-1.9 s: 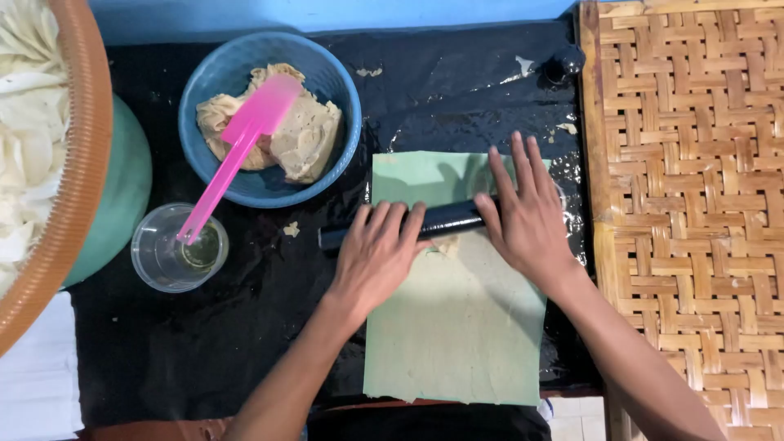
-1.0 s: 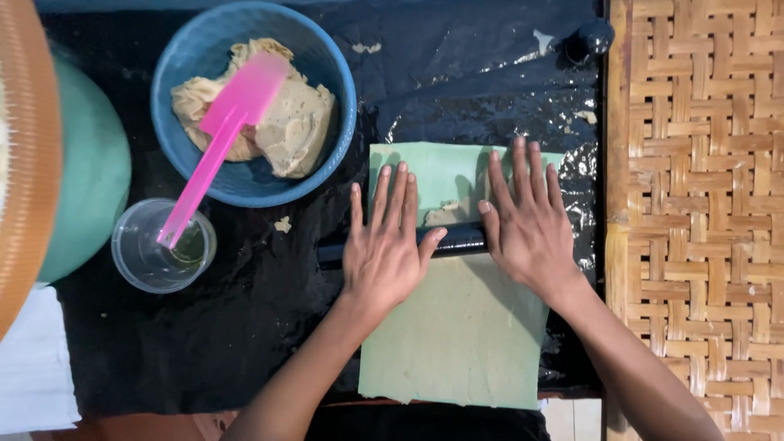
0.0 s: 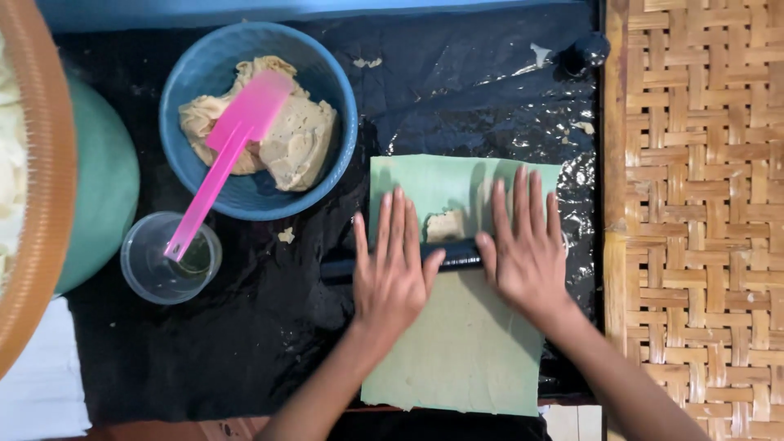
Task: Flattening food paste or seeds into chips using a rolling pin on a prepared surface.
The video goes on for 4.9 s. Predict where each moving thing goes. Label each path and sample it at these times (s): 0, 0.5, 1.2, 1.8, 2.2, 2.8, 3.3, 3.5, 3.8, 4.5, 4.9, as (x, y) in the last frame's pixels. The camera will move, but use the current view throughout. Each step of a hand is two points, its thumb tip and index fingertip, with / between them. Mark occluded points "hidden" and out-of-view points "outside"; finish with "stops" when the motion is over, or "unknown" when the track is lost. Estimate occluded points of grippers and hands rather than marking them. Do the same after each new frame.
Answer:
black rolling pin: (443, 256) (437, 241) (439, 240) (445, 224) (442, 253) (455, 267) (453, 211) (452, 235) (453, 257) (449, 259) (448, 237)
left hand: (444, 250)/(407, 200) (445, 237)/(402, 189) (449, 239)/(407, 190) (442, 174)/(403, 123) (431, 278)/(415, 239) (448, 295)/(436, 255) (451, 190)/(413, 136) (455, 233)/(416, 177) (454, 275)/(421, 225) (440, 293)/(421, 244) (459, 245)/(418, 197)
right hand: (480, 233)/(501, 180) (471, 219)/(495, 166) (471, 217)/(488, 166) (462, 160)/(468, 152) (478, 178)/(471, 148) (499, 266)/(508, 220) (487, 174)/(499, 122) (486, 218)/(506, 164) (487, 261)/(511, 213) (489, 285)/(506, 237) (476, 233)/(503, 183)

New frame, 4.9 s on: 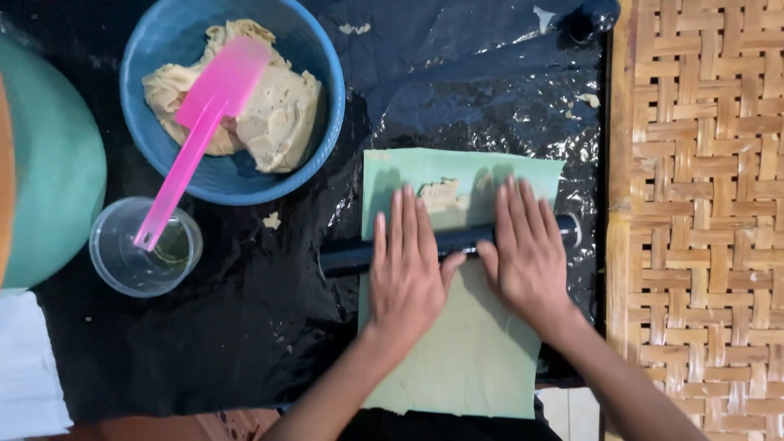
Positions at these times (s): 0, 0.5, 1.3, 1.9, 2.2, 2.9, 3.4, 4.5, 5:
black rolling pin: (450, 245) (454, 230) (454, 223) (452, 212) (454, 235) (423, 165) (448, 226) (465, 201) (462, 237)
left hand: (461, 253)/(416, 203) (389, 212)/(366, 157) (441, 227)/(413, 177) (445, 191)/(411, 131) (421, 253)/(422, 213) (382, 247)/(353, 207) (411, 252)/(407, 212) (462, 194)/(424, 141) (452, 275)/(431, 222)
right hand: (478, 240)/(505, 187) (483, 184)/(507, 131) (479, 214)/(495, 162) (479, 166)/(492, 116) (484, 209)/(495, 167) (444, 218)/(452, 205) (515, 240)/(510, 231) (506, 151)/(518, 98) (502, 242)/(525, 188)

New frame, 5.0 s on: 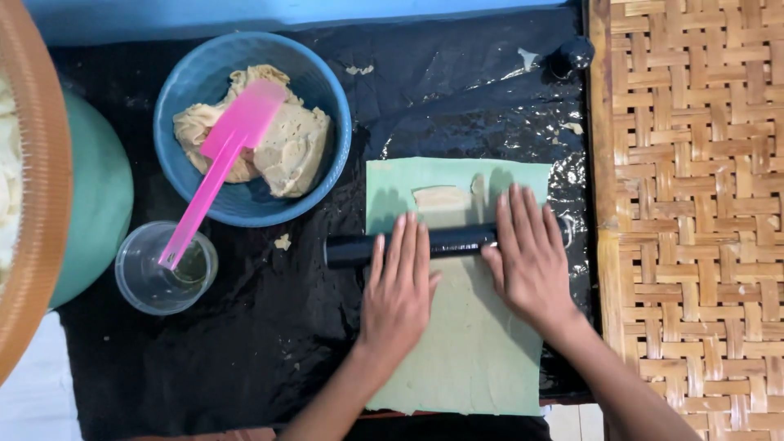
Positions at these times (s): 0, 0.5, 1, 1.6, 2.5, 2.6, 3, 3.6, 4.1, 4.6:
black rolling pin: (448, 241) (447, 213) (436, 245) (441, 254) (434, 209) (434, 227) (429, 242) (434, 239) (440, 198) (446, 195)
left hand: (440, 278)/(419, 228) (451, 202)/(413, 153) (427, 267)/(413, 232) (432, 273)/(418, 231) (432, 178)/(406, 142) (438, 223)/(415, 195) (416, 264)/(406, 226) (421, 259)/(405, 217) (437, 172)/(412, 129) (439, 144)/(412, 98)
right hand: (485, 246)/(505, 195) (479, 175)/(486, 130) (463, 215)/(465, 174) (481, 256)/(491, 211) (452, 176)/(455, 166) (450, 189)/(455, 179) (460, 218)/(465, 204) (469, 250)/(481, 208) (466, 163)/(469, 125) (476, 125)/(480, 102)

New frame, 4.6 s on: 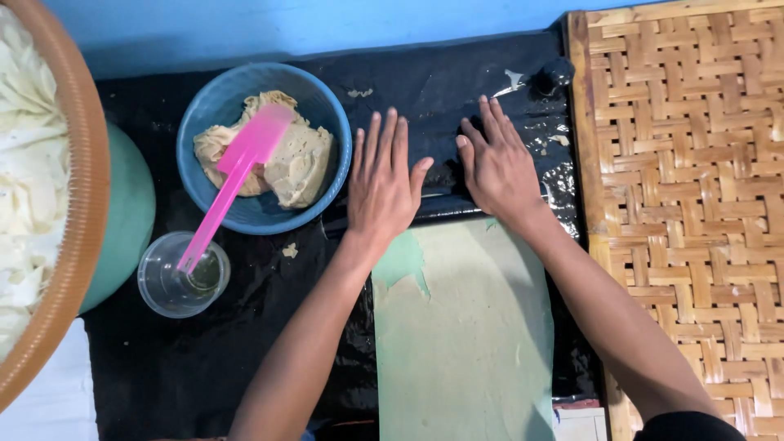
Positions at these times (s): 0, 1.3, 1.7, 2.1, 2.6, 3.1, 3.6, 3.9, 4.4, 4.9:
black rolling pin: (439, 207) (428, 184) (423, 182) (470, 127) (408, 170) (377, 205) (376, 189) (381, 194) (418, 176) (425, 202)
green sheet with flattened dough: (462, 331) (462, 331) (462, 331) (462, 331) (462, 331) (462, 331) (462, 331) (462, 331) (460, 321) (455, 311)
small lump of dough: hidden hidden hidden (454, 190) (425, 262) (399, 288) (402, 288) (400, 286) (411, 282) (411, 282)
left hand: (429, 159)/(402, 118) (424, 166)/(396, 132) (407, 212)/(389, 175) (419, 200)/(403, 166) (367, 259)/(352, 228) (372, 290)/(347, 261) (382, 276)/(357, 262) (388, 278)/(363, 263) (408, 253)/(388, 236) (395, 266)/(364, 240)
right hand: (462, 140)/(466, 120) (446, 139)/(451, 104) (477, 124)/(485, 92) (453, 183)/(442, 158) (440, 269)/(438, 251) (421, 291)/(423, 274) (426, 283)/(427, 271) (425, 297)/(424, 285) (538, 228)/(553, 210) (499, 253)/(511, 233)

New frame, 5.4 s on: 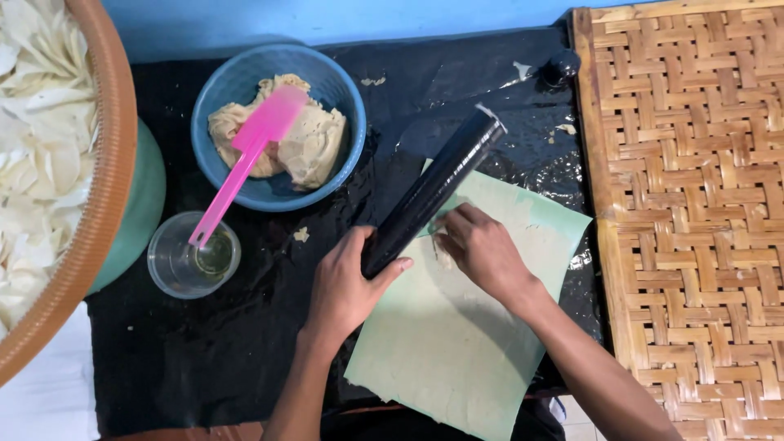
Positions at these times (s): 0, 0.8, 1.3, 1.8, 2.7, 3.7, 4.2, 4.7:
black rolling pin: (431, 192) (446, 252) (449, 254) (450, 235) (447, 228) (435, 175) (447, 198) (446, 198)
small lump of dough: (442, 249) (438, 225) (438, 225) hidden hidden hidden hidden hidden
left hand: (409, 262)/(374, 231) (441, 269)/(422, 223) (443, 272)/(418, 225) (457, 227)/(423, 183) (449, 213)/(422, 170) (398, 243)/(378, 218) (407, 250)/(388, 218) (404, 250)/(386, 218)
right hand: (442, 239)/(442, 223) (471, 249)/(475, 207) (468, 256)/(482, 210) (469, 218)/(486, 173) (463, 182)/(465, 163) (445, 232)/(441, 221) (470, 260)/(462, 242) (456, 257)/(450, 240)

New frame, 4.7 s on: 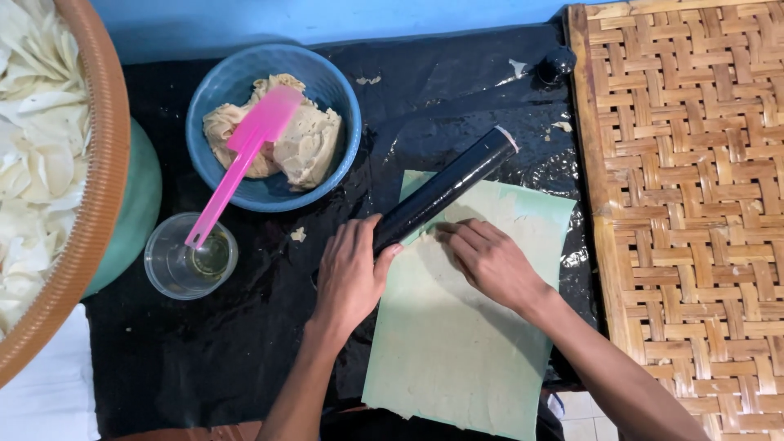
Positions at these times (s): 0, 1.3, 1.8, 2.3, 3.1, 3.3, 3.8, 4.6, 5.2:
black rolling pin: (439, 194) (444, 230) (442, 229) (440, 199) (436, 182) (441, 178) (437, 209) (443, 243) (438, 225)
left hand: (397, 247)/(378, 215) (433, 252)/(408, 209) (438, 235)/(405, 191) (434, 184)/(398, 143) (425, 146)/(391, 109) (422, 127)/(385, 93) (430, 239)/(415, 205) (432, 267)/(420, 226) (438, 240)/(410, 192)
right hand: (450, 252)/(443, 236) (476, 227)/(473, 188) (468, 211)/(472, 166) (458, 173)/(465, 132) (449, 135)/(457, 99) (453, 116)/(457, 85) (418, 167)/(424, 160) (469, 248)/(472, 206) (456, 220)/(467, 173)

